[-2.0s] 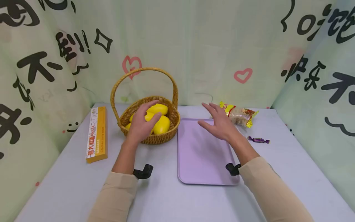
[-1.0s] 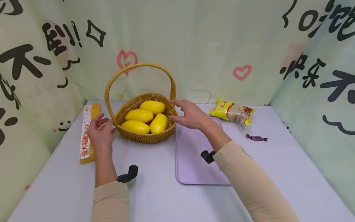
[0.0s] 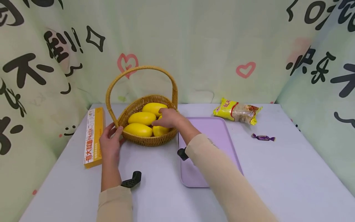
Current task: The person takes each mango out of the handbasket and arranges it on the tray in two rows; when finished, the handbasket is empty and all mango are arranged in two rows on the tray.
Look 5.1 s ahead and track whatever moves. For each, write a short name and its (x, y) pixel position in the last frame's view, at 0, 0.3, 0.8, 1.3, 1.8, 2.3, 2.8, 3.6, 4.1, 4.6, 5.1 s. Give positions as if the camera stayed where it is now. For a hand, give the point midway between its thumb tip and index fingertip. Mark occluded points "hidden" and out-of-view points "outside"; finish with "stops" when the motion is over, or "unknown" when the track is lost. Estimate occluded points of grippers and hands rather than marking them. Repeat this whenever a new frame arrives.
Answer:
yellow mango: (160, 128) (162, 129) (161, 127) (163, 124) (166, 119) (172, 113) (185, 111) (194, 126) (191, 128) stops
right hand: (161, 117) (162, 121) (162, 122) (162, 118) (165, 114) (172, 111) (186, 109) (194, 122) (192, 124) (191, 125) (188, 118)

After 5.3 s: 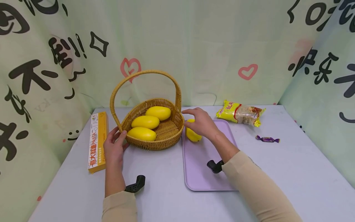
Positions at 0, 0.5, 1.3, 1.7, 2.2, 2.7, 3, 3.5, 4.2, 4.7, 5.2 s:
yellow mango: (141, 134) (141, 134) (141, 134) (141, 134) (141, 134) (141, 133) (141, 131) (149, 119) (177, 111) (199, 112) (214, 122)
right hand: (188, 118) (173, 118) (149, 128) (147, 133) (148, 133) (149, 133) (149, 131) (157, 121) (183, 112) (203, 112) (216, 122)

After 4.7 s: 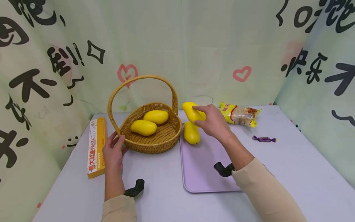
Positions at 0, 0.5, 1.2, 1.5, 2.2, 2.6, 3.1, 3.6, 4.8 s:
yellow mango: (194, 113) (209, 123) (214, 132) (213, 131) stops
right hand: (198, 114) (213, 123) (217, 131) (215, 130) (214, 127) (208, 118) (187, 116) (172, 118) (161, 112)

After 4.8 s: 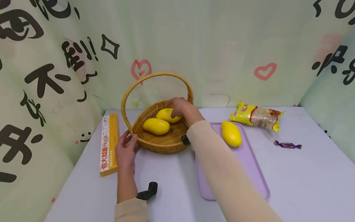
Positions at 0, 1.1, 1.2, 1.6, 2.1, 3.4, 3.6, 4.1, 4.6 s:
yellow mango: (169, 115) (169, 116) (169, 115) (167, 111) (166, 106) (208, 129) (212, 137) (217, 158) (215, 165)
right hand: (175, 111) (173, 114) (173, 113) (172, 109) (173, 107) (214, 129) (218, 137) (222, 158) (220, 165)

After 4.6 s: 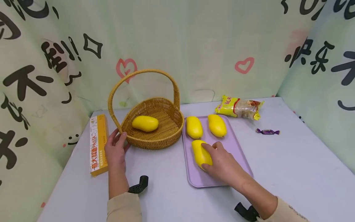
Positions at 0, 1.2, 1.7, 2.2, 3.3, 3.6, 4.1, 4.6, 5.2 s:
right hand: (206, 155) (199, 153) (198, 148) (185, 133) (156, 116) (155, 115) (149, 114) (148, 119) (148, 121)

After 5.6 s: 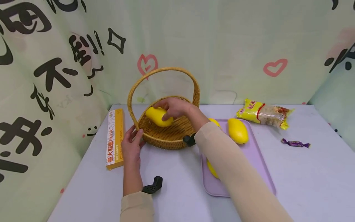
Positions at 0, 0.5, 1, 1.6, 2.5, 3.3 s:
yellow mango: (159, 117) (161, 111) (174, 110) (191, 111) (224, 131) (246, 162)
right hand: (164, 114) (166, 108) (180, 107) (199, 108) (232, 128) (251, 157)

